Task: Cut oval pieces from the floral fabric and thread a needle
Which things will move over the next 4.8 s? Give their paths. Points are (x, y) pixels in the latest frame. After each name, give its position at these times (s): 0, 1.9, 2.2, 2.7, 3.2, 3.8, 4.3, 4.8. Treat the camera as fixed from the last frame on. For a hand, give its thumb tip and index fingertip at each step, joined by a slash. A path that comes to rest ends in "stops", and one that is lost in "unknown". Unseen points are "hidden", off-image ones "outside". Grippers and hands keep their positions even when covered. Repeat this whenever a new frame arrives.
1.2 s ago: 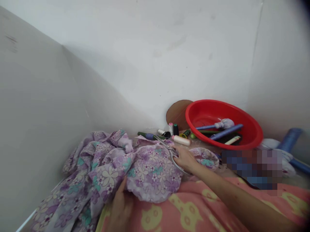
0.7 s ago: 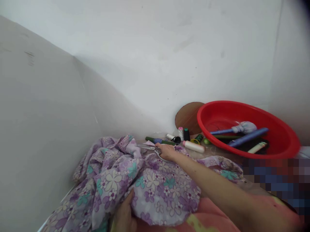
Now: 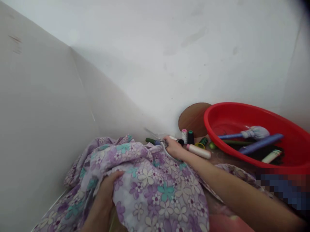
metal scissors: (162, 141) hidden (162, 152) (175, 144) (173, 153) (187, 150) (198, 166) (197, 174)
purple floral fabric: (128, 180) (129, 191) (128, 190) (134, 184) (130, 185) (130, 187) (132, 191) (128, 202)
left hand: (126, 173)/(125, 172) (126, 178)/(129, 173) (125, 179)/(127, 171) (138, 172)/(138, 168) (132, 158)/(134, 157) (161, 231)/(160, 202) outside/(174, 219) outside

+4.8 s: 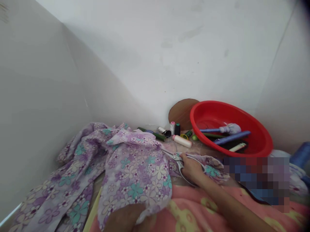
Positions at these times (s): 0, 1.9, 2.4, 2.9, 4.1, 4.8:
metal scissors: (176, 158) (182, 154) (182, 173) (183, 170) (181, 166) (181, 165)
purple floral fabric: (114, 173) hidden hidden (116, 171) hidden (118, 160)
right hand: (185, 167)/(181, 158) (187, 162)/(183, 154) (176, 176)/(175, 172) (177, 170)/(176, 168) (175, 166)/(176, 166) (174, 165)/(177, 162)

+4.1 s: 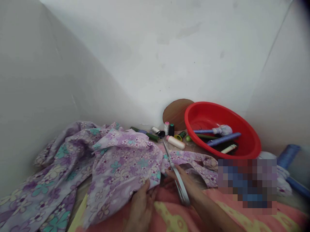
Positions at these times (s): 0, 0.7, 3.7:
metal scissors: (174, 170) (174, 169) (169, 185)
right hand: (167, 170)/(169, 170) (167, 170)/(170, 166) (170, 179)/(162, 192)

